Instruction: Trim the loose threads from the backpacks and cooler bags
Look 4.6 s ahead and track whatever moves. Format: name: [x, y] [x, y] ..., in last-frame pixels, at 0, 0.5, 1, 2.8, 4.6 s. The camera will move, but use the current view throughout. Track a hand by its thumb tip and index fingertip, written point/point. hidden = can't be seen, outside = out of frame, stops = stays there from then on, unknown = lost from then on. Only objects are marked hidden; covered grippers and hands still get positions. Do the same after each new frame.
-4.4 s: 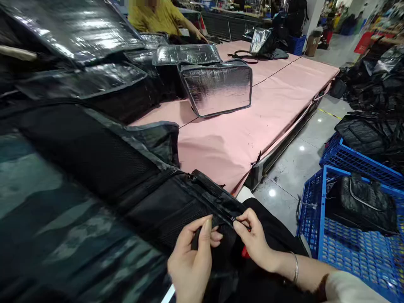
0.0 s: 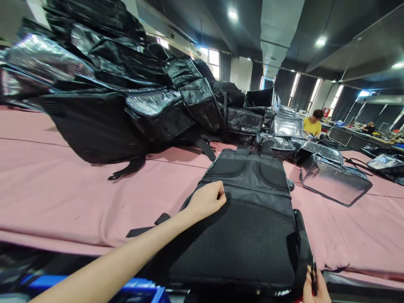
black and camouflage backpack: [240, 219] [234, 214] [272, 217] [268, 213] [269, 211]
black thread snips with red ribbon: [314, 278] [313, 252] [337, 255] [373, 267] [287, 198]
left hand: [219, 195]/[219, 196] [185, 204]/[184, 209] [238, 224]/[242, 227] [215, 227]/[213, 224] [236, 183]/[223, 199]
right hand: [306, 272]/[303, 267] [307, 246]/[305, 243] [324, 256]/[320, 250] [359, 258]/[362, 252] [282, 202]/[283, 195]

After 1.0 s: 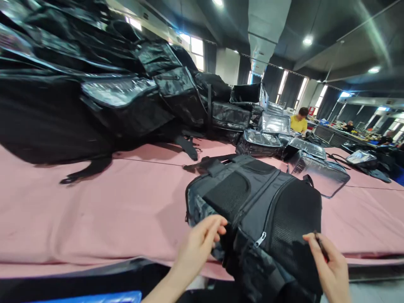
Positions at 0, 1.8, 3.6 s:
black thread snips with red ribbon: [321, 247] [352, 253] [273, 195]
left hand: [222, 225]/[227, 228] [198, 230]/[195, 226] [217, 182]/[203, 200]
right hand: [309, 248]/[305, 243] [340, 247]/[342, 241] [268, 199]/[270, 193]

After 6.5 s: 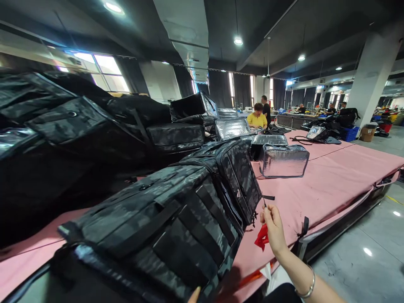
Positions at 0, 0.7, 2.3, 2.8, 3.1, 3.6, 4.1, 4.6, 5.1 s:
black and camouflage backpack: [174, 219] [156, 270] [143, 277] [169, 246] [182, 237] [167, 247] [140, 262] [143, 268] [141, 269]
black thread snips with red ribbon: [265, 210] [263, 223] [219, 301] [276, 233] [277, 237] [263, 253] [245, 277] [250, 275] [228, 269]
right hand: [267, 208]/[264, 213] [262, 223]/[260, 223] outside/[203, 289] [272, 232]/[269, 232] [273, 237]/[270, 239] [258, 252]/[257, 248] [241, 281]/[241, 270] [245, 279]/[240, 269] [228, 273]/[232, 266]

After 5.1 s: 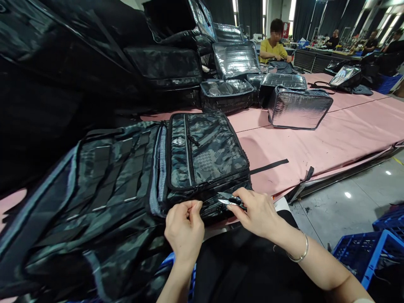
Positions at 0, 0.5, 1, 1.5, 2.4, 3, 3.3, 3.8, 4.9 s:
black and camouflage backpack: [139, 194] [138, 194] [138, 187] [149, 179] [151, 177] [155, 179] [147, 183] [144, 182] [84, 223]
black thread snips with red ribbon: [232, 201] [221, 203] [251, 195] [245, 217] [243, 193] [276, 184] [251, 196] [262, 192] [223, 197]
left hand: [196, 204]/[198, 210] [196, 202]/[198, 209] [217, 196]/[217, 192] [209, 197]/[207, 206] [222, 196]/[225, 180] [220, 197]/[224, 180] [218, 199]/[220, 188] [202, 213]/[207, 208] [132, 235]/[132, 252]
right hand: [231, 205]/[235, 199] [215, 208]/[221, 203] [244, 202]/[246, 190] [239, 219]/[235, 212] [236, 192]/[237, 198] [268, 182]/[265, 194] [242, 198]/[240, 204] [257, 190]/[252, 197] [216, 196]/[212, 195]

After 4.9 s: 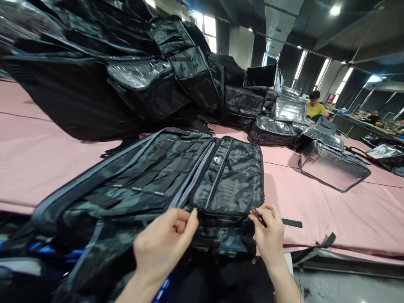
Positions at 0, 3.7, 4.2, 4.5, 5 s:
black and camouflage backpack: [174, 189] [175, 197] [175, 202] [175, 206] [182, 202]
black thread snips with red ribbon: [259, 219] [285, 252] [264, 259] [271, 254] [209, 285]
left hand: [201, 215]/[192, 228] [135, 284]/[139, 273] [166, 249]/[166, 250] [160, 281]/[159, 284] [166, 277]/[168, 279]
right hand: [256, 215]/[252, 212] [276, 250]/[272, 245] [258, 254]/[254, 246] [264, 248]/[260, 242] [218, 282]/[204, 301]

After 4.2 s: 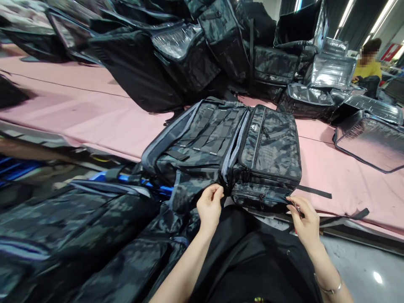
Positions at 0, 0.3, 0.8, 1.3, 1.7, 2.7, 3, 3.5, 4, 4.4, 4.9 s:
black and camouflage backpack: [224, 156] [225, 158] [227, 157] [226, 158] [227, 157] [225, 156] [222, 156] [223, 158] [222, 154] [219, 155] [212, 135]
black thread snips with red ribbon: [298, 210] [304, 207] [255, 217] [234, 209] [233, 207] [272, 208] [309, 202] [310, 213] [308, 211] [307, 215] [356, 111]
left hand: [220, 190]/[220, 190] [220, 208]/[219, 210] [223, 207]/[224, 208] [222, 207]/[223, 210] [222, 207]/[223, 211] [228, 195]/[226, 195] [231, 205]/[230, 206] [239, 206]/[236, 202] [248, 214]/[247, 212] [242, 215]/[241, 214] [185, 146]/[191, 164]
right hand: [292, 205]/[289, 199] [298, 203]/[294, 197] [261, 216]/[251, 226] [235, 205]/[227, 216] [234, 207]/[228, 214] [274, 213]/[264, 208] [302, 201]/[305, 192] [300, 208]/[300, 204] [297, 207]/[298, 204] [294, 209]/[295, 204] [333, 106]/[326, 100]

